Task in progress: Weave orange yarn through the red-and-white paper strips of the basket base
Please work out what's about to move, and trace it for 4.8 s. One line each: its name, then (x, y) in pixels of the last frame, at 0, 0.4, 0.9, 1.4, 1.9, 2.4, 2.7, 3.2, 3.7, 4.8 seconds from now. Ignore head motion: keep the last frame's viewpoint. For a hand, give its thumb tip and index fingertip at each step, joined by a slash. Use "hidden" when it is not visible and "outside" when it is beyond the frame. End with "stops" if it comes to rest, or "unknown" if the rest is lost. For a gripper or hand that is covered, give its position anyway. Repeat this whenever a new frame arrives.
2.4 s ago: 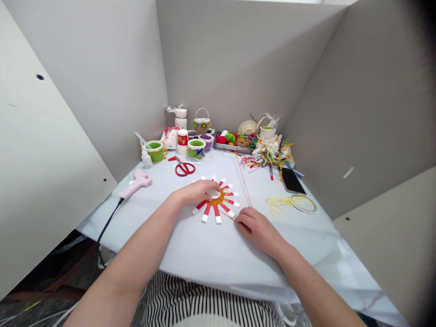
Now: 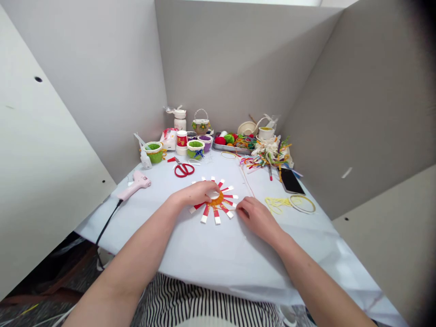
orange yarn strand: (248, 184) (244, 177) (245, 177) (247, 180) (245, 185) (240, 175) (239, 174) (239, 174) (243, 180) (247, 187)
left hand: (208, 199)/(220, 195) (211, 200)/(220, 194) (218, 198)/(221, 189) (209, 197)/(217, 190) (208, 199)/(218, 194) (208, 199)/(218, 194) (210, 196)/(218, 188) (217, 198)/(218, 185) (210, 200)/(219, 190) (211, 202)/(219, 193)
right hand: (240, 209)/(237, 212) (234, 197)/(234, 200) (235, 198)/(234, 200) (243, 204)/(239, 206) (242, 216)/(237, 220) (232, 195)/(232, 198) (231, 195)/(232, 198) (232, 195)/(232, 197) (240, 209)/(237, 213) (243, 220)/(236, 224)

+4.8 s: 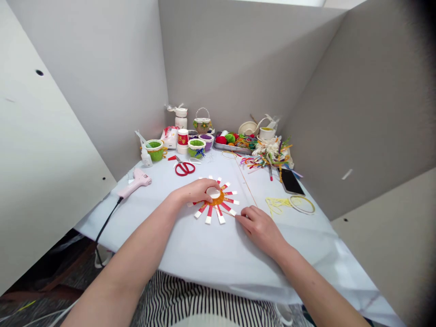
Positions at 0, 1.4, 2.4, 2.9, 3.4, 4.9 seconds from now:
orange yarn strand: (248, 186) (240, 175) (246, 180) (242, 172) stops
right hand: (243, 219)/(236, 223) (231, 196)/(230, 198) (243, 209)/(239, 214) (234, 194)/(233, 197) stops

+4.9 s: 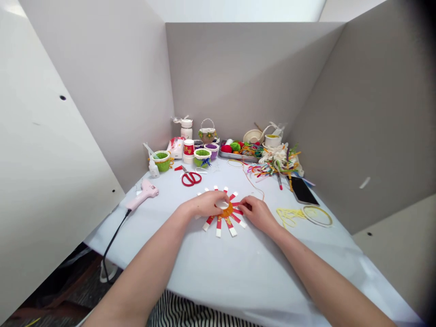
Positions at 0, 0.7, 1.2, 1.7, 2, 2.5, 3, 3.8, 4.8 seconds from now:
right hand: (241, 206)/(240, 209) (244, 208)/(242, 210) (250, 231)/(245, 235) (245, 215)/(245, 218) (241, 206)/(242, 210) (240, 206)/(241, 210) (246, 215)/(243, 218) (245, 213)/(242, 217) (241, 206)/(239, 207)

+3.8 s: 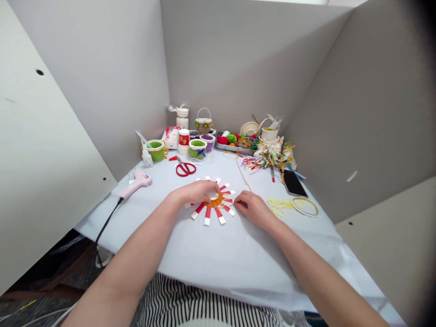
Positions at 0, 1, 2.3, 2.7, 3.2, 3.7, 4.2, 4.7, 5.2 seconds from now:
orange yarn strand: (243, 178) (243, 177) (244, 178) (245, 178) (245, 178) (248, 188) (246, 182) (243, 176) (245, 177)
left hand: (206, 199)/(219, 195) (221, 199)/(217, 189) (210, 199)/(221, 194) (213, 199)/(223, 193) (218, 199)/(221, 187) (212, 202)/(222, 195) (212, 201)/(222, 195) (210, 195)/(223, 195) (220, 197)/(221, 186)
right hand: (237, 203)/(234, 206) (233, 196)/(231, 198) (235, 200)/(234, 204) (233, 197)/(232, 199) (233, 198)/(232, 200) (242, 220)/(237, 224) (239, 207)/(237, 211) (235, 199)/(234, 201) (234, 200)/(234, 202)

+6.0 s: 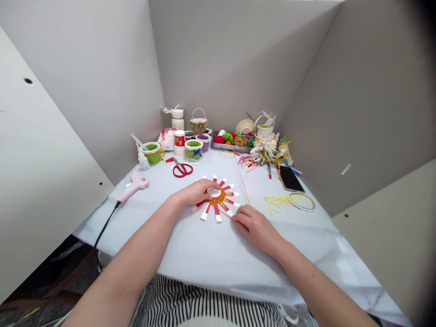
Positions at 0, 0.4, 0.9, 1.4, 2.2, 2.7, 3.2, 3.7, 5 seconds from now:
orange yarn strand: (243, 185) (243, 179) (243, 177) (243, 177) (249, 184) (243, 175) (244, 176) (245, 180) (241, 172)
left hand: (210, 196)/(220, 192) (210, 197)/(221, 193) (218, 199)/(222, 191) (215, 199)/(222, 191) (211, 200)/(222, 192) (210, 199)/(222, 193) (222, 200)/(222, 185) (211, 197)/(219, 186) (211, 199)/(220, 191)
right hand: (237, 219)/(232, 223) (239, 204)/(236, 208) (234, 196)/(234, 200) (236, 200)/(235, 202) (243, 215)/(238, 218) (236, 194)/(234, 197) (233, 195)/(232, 197) (240, 204)/(235, 204) (236, 190)/(230, 193)

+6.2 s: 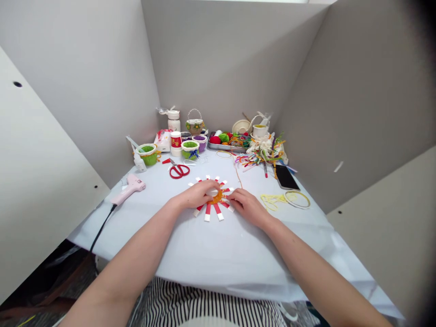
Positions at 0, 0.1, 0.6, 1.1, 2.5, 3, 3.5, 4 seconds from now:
orange yarn strand: (238, 177) (239, 179) (243, 186) (240, 175) (241, 184) (237, 172) stops
right hand: (231, 200)/(227, 201) (232, 203)/(228, 205) (240, 220)/(233, 222) (231, 194)/(229, 197) (239, 216)/(233, 221) (231, 194)/(230, 197) (230, 194)/(229, 197) (232, 198)/(230, 200)

